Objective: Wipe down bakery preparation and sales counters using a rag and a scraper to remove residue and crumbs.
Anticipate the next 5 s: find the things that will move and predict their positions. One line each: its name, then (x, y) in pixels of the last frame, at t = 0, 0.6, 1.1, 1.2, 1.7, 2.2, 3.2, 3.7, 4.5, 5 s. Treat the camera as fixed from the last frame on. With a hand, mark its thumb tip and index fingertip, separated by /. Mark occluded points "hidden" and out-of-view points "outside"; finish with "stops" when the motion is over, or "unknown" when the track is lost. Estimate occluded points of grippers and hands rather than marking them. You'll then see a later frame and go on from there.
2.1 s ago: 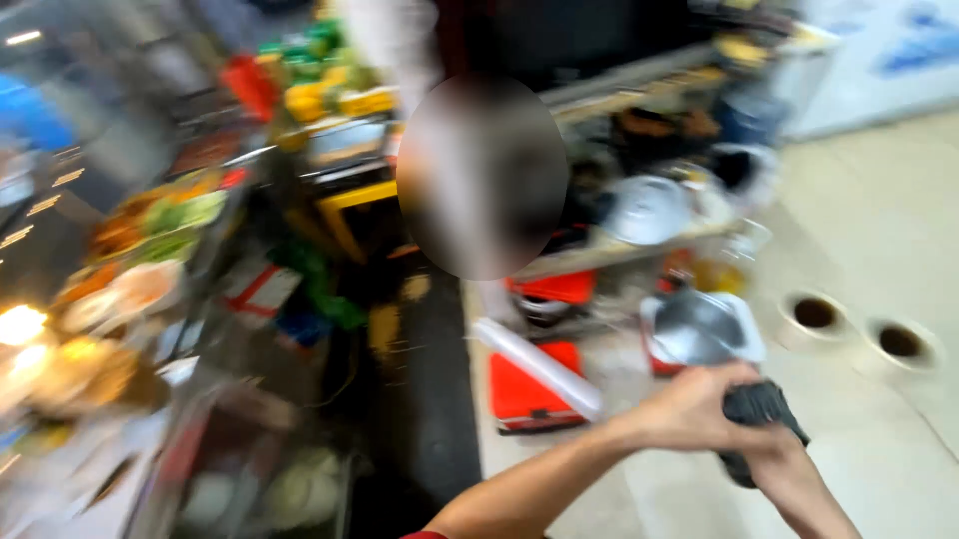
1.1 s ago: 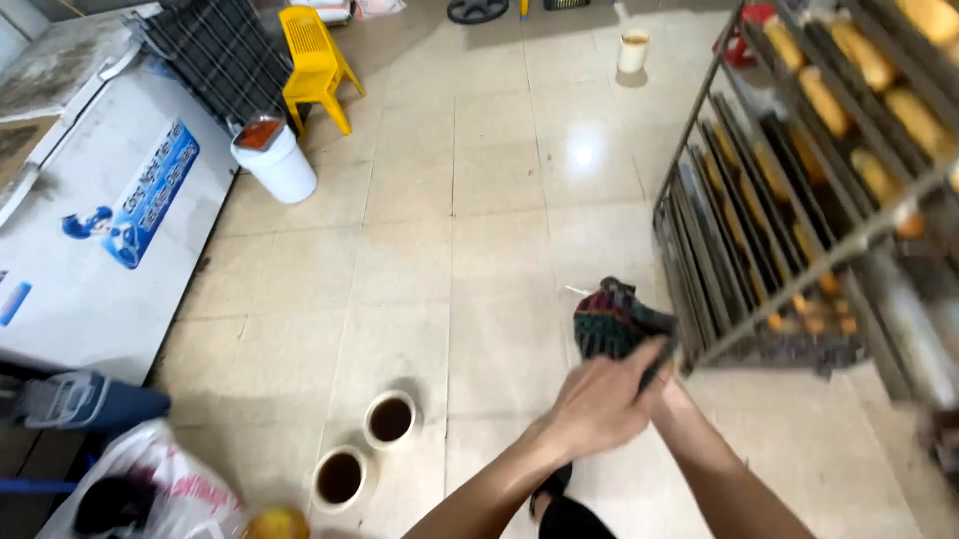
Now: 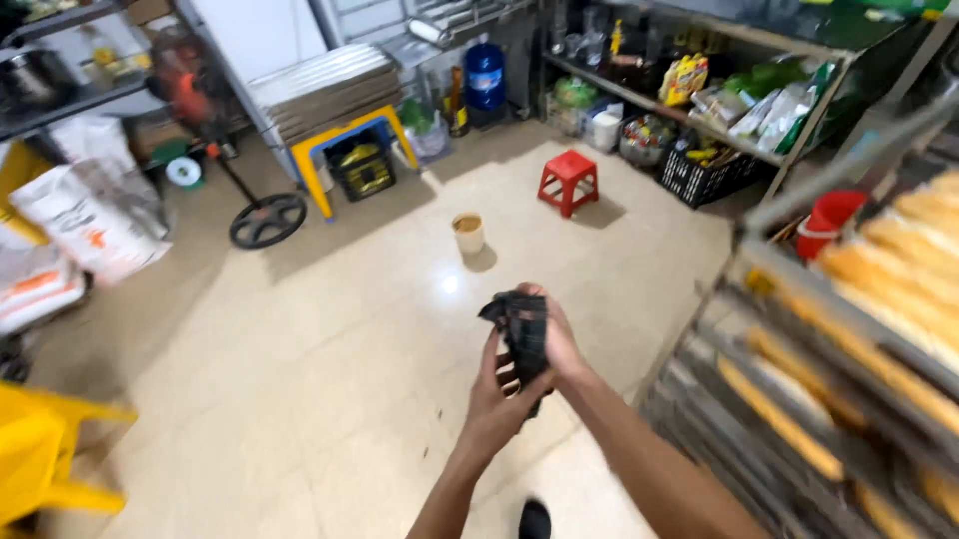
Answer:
dark plaid rag: (521, 338) (501, 108) (647, 60) (674, 60) (782, 30) (856, 29) outside outside (778, 0) outside
left hand: (551, 381)/(502, 323) (502, 102)/(503, 109) (634, 48)/(636, 70) (643, 39)/(649, 51) (681, 6)/(687, 11) outside outside outside outside outside
right hand: (523, 307)/(509, 300) (510, 91)/(521, 73) (657, 52)/(660, 44) (684, 51)/(690, 42) (797, 19)/(806, 17) (851, 29)/(875, 21) outside outside (773, 5)/outside outside

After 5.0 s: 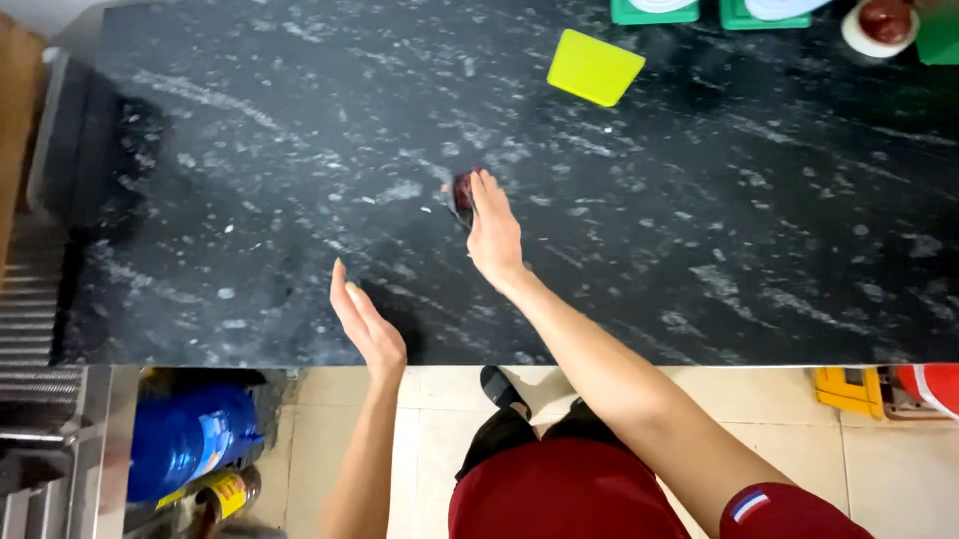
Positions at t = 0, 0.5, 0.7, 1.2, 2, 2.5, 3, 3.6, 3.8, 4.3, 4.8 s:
dark plaid rag: (465, 198) (755, 261) (634, 232) (384, 215) (543, 120) (451, 164) (737, 126) (887, 115) (759, 96) (455, 136) (557, 90)
lime green plastic scraper: (595, 67) (595, 67) (595, 67) (595, 67) (595, 67) (595, 67) (595, 67) (600, 70) (693, 34) (760, 118) (743, 120)
left hand: (355, 288)/(340, 263) (330, 260)/(312, 237) (333, 257)/(315, 234) (328, 262)/(309, 238) (347, 253)/(318, 231) (345, 257)/(310, 237) (473, 193)/(442, 151) (612, 109)/(609, 80) (689, 77)/(685, 73) (752, 165)/(762, 135) (294, 243)/(282, 227)
right hand: (490, 212)/(487, 172) (748, 271)/(770, 234) (644, 269)/(657, 224) (415, 203)/(415, 169) (548, 150)/(549, 111) (478, 145)/(471, 112) (768, 129)/(779, 111) (886, 126)/(917, 99) (764, 112)/(785, 77) (471, 148)/(455, 109) (561, 93)/(554, 62)

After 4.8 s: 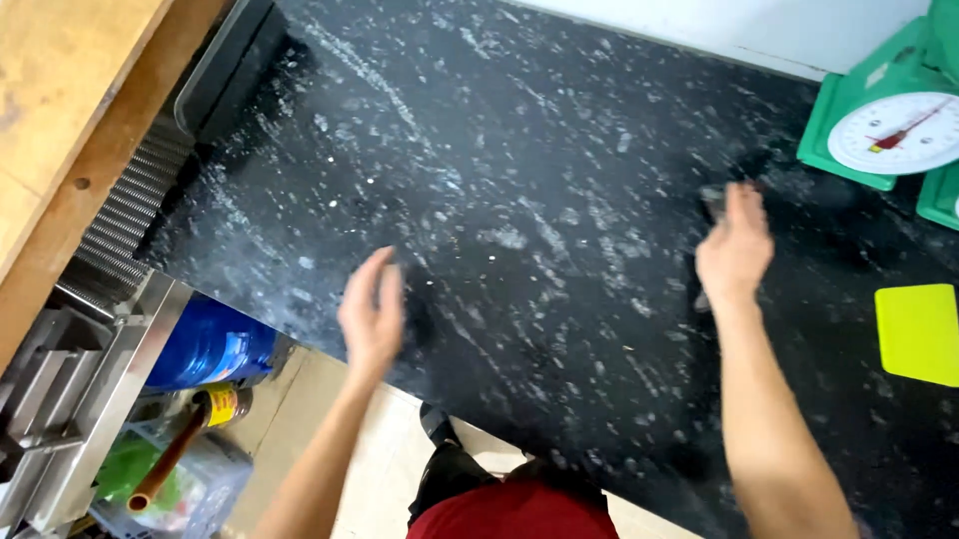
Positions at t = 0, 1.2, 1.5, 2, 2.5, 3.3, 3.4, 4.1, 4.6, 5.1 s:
dark plaid rag: (716, 213) (442, 216) (360, 240) (600, 347) (336, 222) (711, 192) (637, 143) (276, 197) (373, 287) (262, 234)
left hand: (400, 272)/(394, 251) (285, 251)/(274, 225) (274, 257)/(262, 229) (274, 256)/(267, 227) (256, 267)/(248, 237) (202, 234)/(177, 221) (203, 232)/(178, 220) (184, 242)/(170, 225) (171, 252)/(160, 230) (154, 267)/(137, 239)
right hand: (718, 218)/(726, 184) (433, 252)/(436, 214) (382, 231)/(394, 201) (599, 373)/(619, 340) (349, 247)/(352, 207) (700, 205)/(717, 189) (642, 157)/(657, 127) (300, 199)/(267, 181) (375, 269)/(384, 237) (270, 253)/(272, 218)

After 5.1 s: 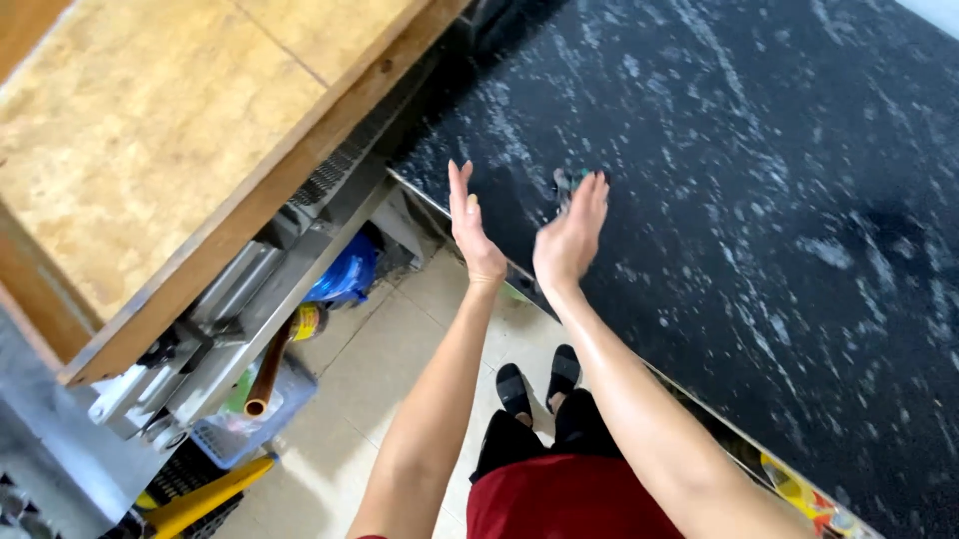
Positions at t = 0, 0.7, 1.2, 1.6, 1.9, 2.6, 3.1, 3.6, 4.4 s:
dark plaid rag: (569, 189) (712, 102) (522, 83) (436, 171) (423, 234) (607, 272) outside outside outside
small pile of crumbs: (638, 145) (638, 145) (638, 145) (516, 220) (444, 264) (525, 254) (790, 433) outside outside
left hand: (476, 201)/(453, 162) (433, 212)/(412, 192) (430, 222)/(411, 197) (415, 239)/(415, 203) (406, 253)/(404, 224) (509, 218)/(546, 199) (913, 468)/outside outside outside
right hand: (569, 211)/(591, 174) (734, 77)/(751, 44) (538, 93)/(528, 52) (460, 180)/(437, 157) (438, 231)/(413, 203) (628, 243)/(609, 212) outside outside outside

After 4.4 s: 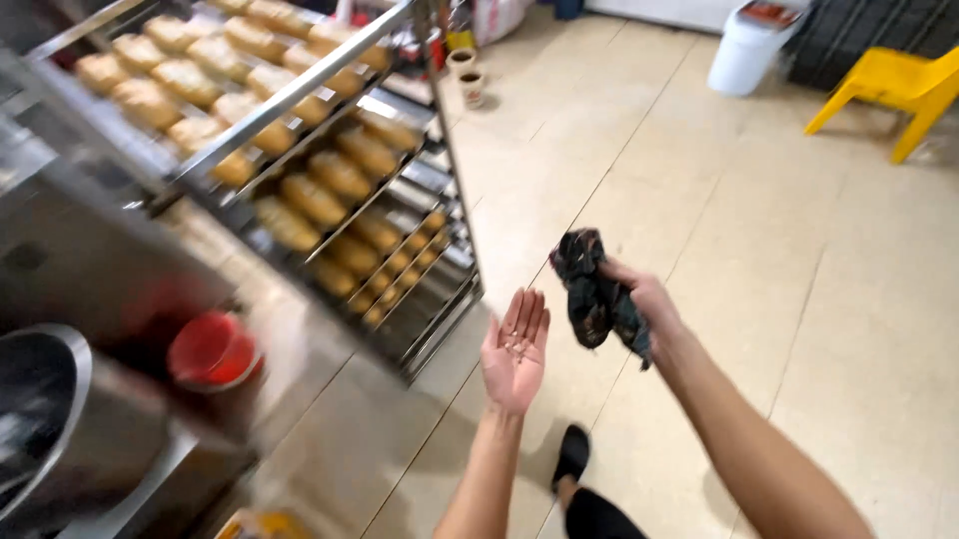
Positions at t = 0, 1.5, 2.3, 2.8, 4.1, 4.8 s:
dark plaid rag: (596, 296) outside outside outside outside outside
small pile of crumbs: (517, 346) outside outside outside hidden hidden
left hand: (489, 310)/(518, 289) outside outside outside outside outside
right hand: (602, 258)/(577, 247) outside outside outside outside outside

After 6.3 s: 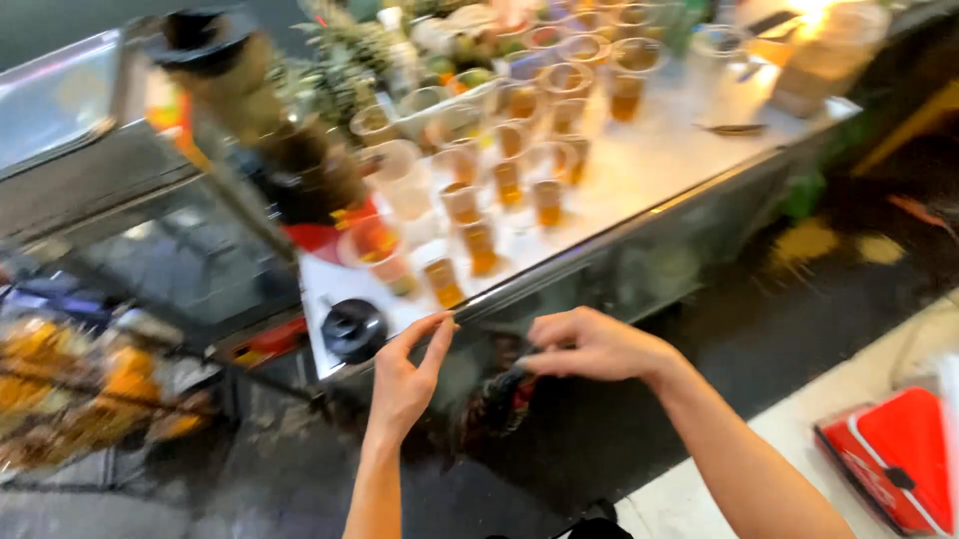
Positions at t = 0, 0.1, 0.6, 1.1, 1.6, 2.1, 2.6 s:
dark plaid rag: (505, 395) (583, 351) (749, 247) (730, 188) (674, 150) (674, 150) hidden
left hand: (448, 332)/(448, 316) (512, 301)/(517, 280) (743, 277)/(715, 238) (725, 151)/(733, 137) (662, 137)/(650, 127) outside outside
right hand: (529, 366)/(544, 364) (615, 326)/(629, 335) (827, 215)/(801, 209) (747, 180)/(757, 148) (715, 150)/(737, 122) outside outside

